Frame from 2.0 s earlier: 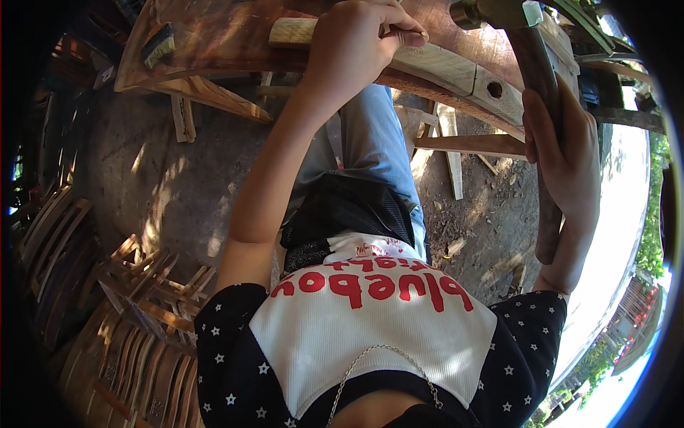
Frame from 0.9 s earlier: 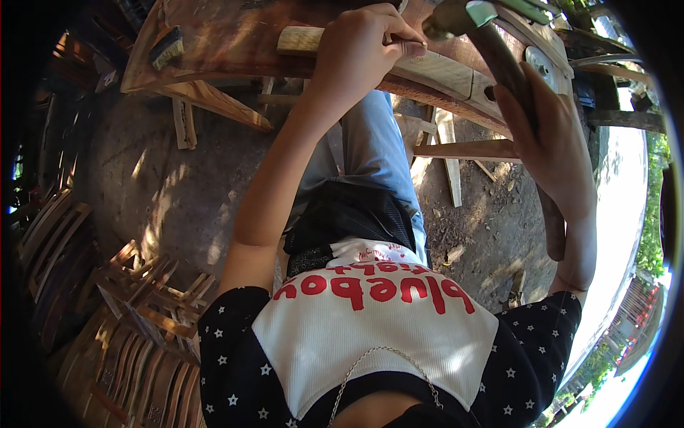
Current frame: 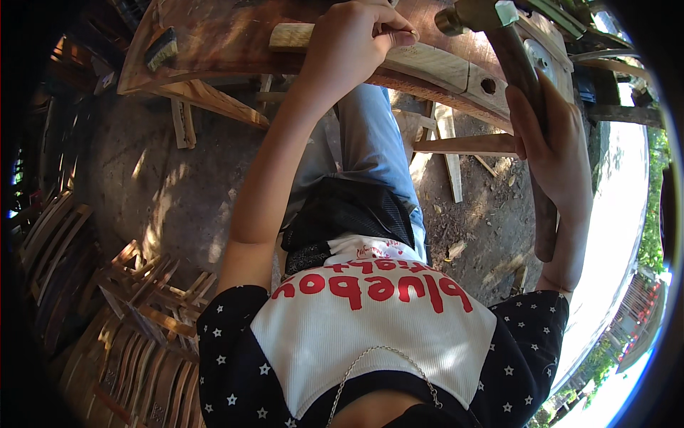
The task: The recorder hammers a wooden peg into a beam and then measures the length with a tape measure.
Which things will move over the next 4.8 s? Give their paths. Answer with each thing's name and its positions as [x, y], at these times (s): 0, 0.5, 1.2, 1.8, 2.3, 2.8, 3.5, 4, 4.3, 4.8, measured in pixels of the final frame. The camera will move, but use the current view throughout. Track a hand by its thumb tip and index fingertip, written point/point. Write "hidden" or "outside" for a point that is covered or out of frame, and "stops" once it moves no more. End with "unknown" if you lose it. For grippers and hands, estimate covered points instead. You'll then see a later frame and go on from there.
claw hammer with wooden handle: [520, 79] [498, 78] [508, 70] [513, 87] [490, 83] [508, 75] [489, 78] [499, 107] [498, 105] [502, 84]
left hand: [406, 36]/[405, 29] [407, 37]/[406, 27] [411, 46]/[408, 31] [402, 34]/[405, 30] [399, 39]/[403, 29] [395, 34]/[407, 27] [392, 40]/[400, 29] [375, 41]/[394, 34] [382, 40]/[396, 33] [398, 43]/[401, 34]
right hand: [508, 93]/[518, 100] [484, 84]/[496, 87] [493, 83]/[507, 89] [499, 97]/[508, 101] [485, 91]/[494, 94] [491, 87]/[500, 92] [480, 90]/[493, 87] [489, 118]/[476, 122] [486, 117]/[474, 127] [489, 101]/[490, 100]

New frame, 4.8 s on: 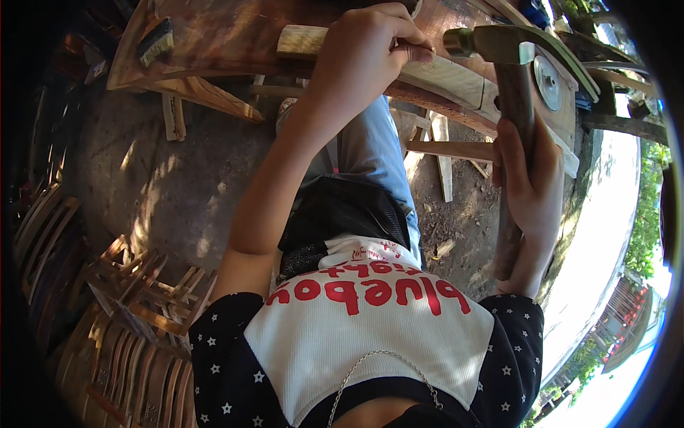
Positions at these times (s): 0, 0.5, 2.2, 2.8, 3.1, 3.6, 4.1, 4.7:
small thin wooden peg: [432, 51] hidden hidden [429, 37] [426, 45] [425, 49] [428, 53] hidden
left hand: [414, 52]/[418, 42] [433, 56]/[434, 50] [433, 65]/[434, 56] [419, 42]/[420, 30] [410, 47]/[421, 38] [396, 47]/[415, 39] stops
right hand: [503, 123]/[502, 120] [509, 123]/[506, 132] [514, 111]/[509, 109] [511, 129]/[508, 120] [496, 130]/[498, 129] [494, 125]/[499, 125] [499, 122]/[505, 125] [497, 128]/[505, 128]

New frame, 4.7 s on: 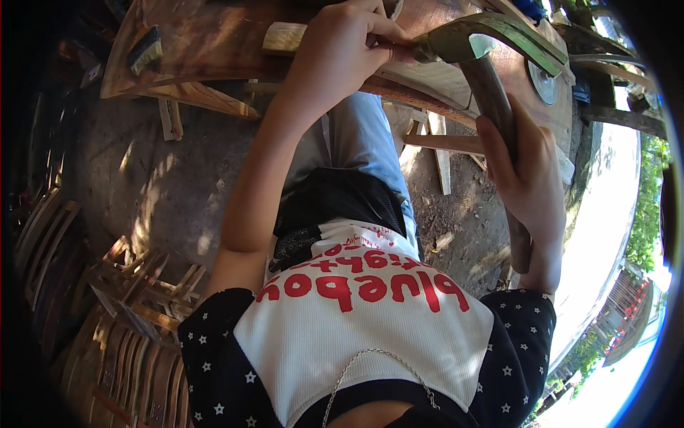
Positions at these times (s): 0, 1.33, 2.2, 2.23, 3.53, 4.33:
claw hammer with wooden handle: [493, 101] [508, 112] [503, 120] [506, 120] [517, 100] [523, 109]
small thin wooden peg: hidden [402, 43] [405, 54] [403, 53] [418, 53] [412, 46]
left hand: [382, 50]/[397, 39] [398, 43]/[396, 35] [377, 54]/[395, 44] [378, 55]/[398, 45] [391, 51]/[403, 41] [390, 45]/[404, 37]
right hand: [483, 124]/[492, 124] [498, 115]/[482, 116] [499, 124]/[481, 126] [500, 124]/[482, 126] [498, 122]/[496, 120] [508, 124]/[503, 121]

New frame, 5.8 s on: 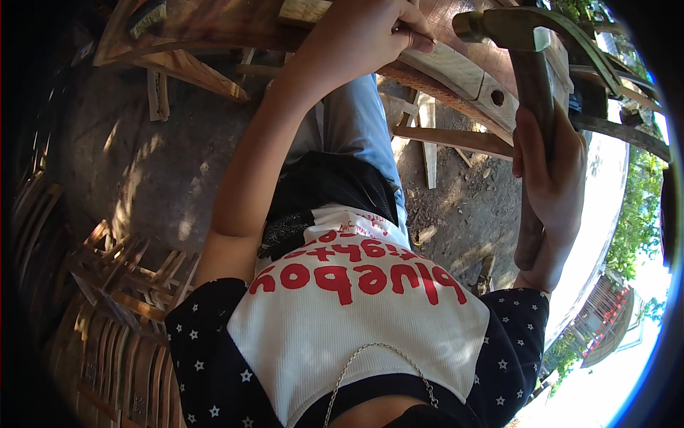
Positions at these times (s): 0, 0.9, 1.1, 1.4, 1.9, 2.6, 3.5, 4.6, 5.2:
claw hammer with wooden handle: [535, 94] [533, 104] [531, 104] [538, 102] [512, 102] [510, 96] [520, 116] [499, 109] [530, 115]
left hand: [406, 37]/[423, 28] [418, 39]/[428, 34] [412, 36]/[424, 32] [406, 37]/[424, 32] [407, 34]/[423, 28] [406, 39]/[418, 28] [404, 37]/[418, 32] [408, 40]/[409, 32] [417, 37]/[420, 33]
right hand: [517, 113]/[519, 114] [517, 118]/[514, 123] [514, 119]/[513, 126] [519, 120]/[517, 128] [504, 111]/[508, 117] [492, 105]/[497, 107] [504, 121]/[500, 118] [486, 116]/[488, 97] [516, 119]/[522, 97]

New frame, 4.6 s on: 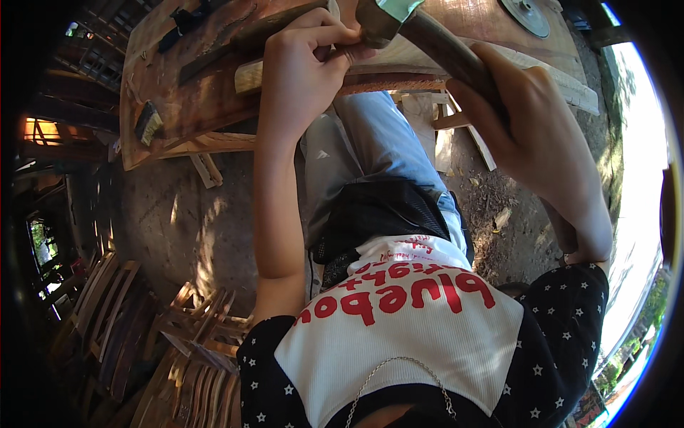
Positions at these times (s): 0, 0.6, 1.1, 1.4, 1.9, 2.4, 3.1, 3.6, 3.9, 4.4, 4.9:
claw hammer with wooden handle: [470, 71] [510, 58] [513, 59] [480, 75] [480, 71] [493, 65] [522, 61] [477, 69] [476, 70] [471, 69] [510, 65]
left hand: [360, 47]/[357, 38] [362, 40]/[365, 34] [348, 48]/[370, 33] [351, 48]/[361, 39] [357, 50]/[369, 37] [359, 49]/[367, 38] [371, 40]/[373, 34] [374, 39]/[368, 37] [379, 47]/[366, 34] [372, 52]/[364, 40] [374, 44]/[365, 33]
right hand: [458, 87]/[455, 63] [494, 72]/[493, 42] [498, 74]/[492, 35] [472, 93]/[462, 60] [470, 94]/[471, 70] [475, 81]/[476, 49] [504, 76]/[503, 42] [468, 88]/[461, 53] [467, 89]/[464, 53] [462, 90]/[466, 56] [492, 80]/[501, 21]

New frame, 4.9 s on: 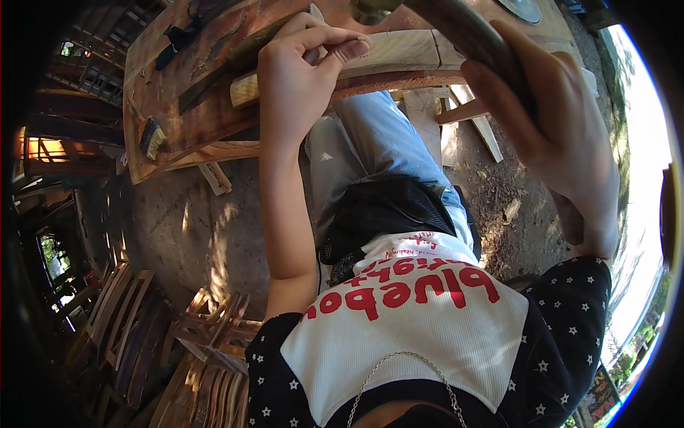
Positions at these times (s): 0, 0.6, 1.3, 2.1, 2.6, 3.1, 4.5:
claw hammer with wooden handle: [495, 58] [499, 47] [468, 61] [498, 45] [527, 36] [476, 47] outside
small thin wooden peg: [366, 40] [367, 42] [366, 39] [365, 36] [373, 38] [373, 39] [325, 24]
left hand: [364, 48]/[354, 38] [368, 51]/[355, 43] [373, 52]/[362, 42] [359, 44]/[355, 36] [369, 47]/[364, 38] [376, 49]/[363, 40] [337, 26]/[334, 24]
right hand: [478, 75]/[481, 13] [477, 56]/[471, 5] [458, 75]/[456, 42] [477, 54]/[480, 28] [490, 57]/[500, 32] [461, 65]/[458, 35] outside

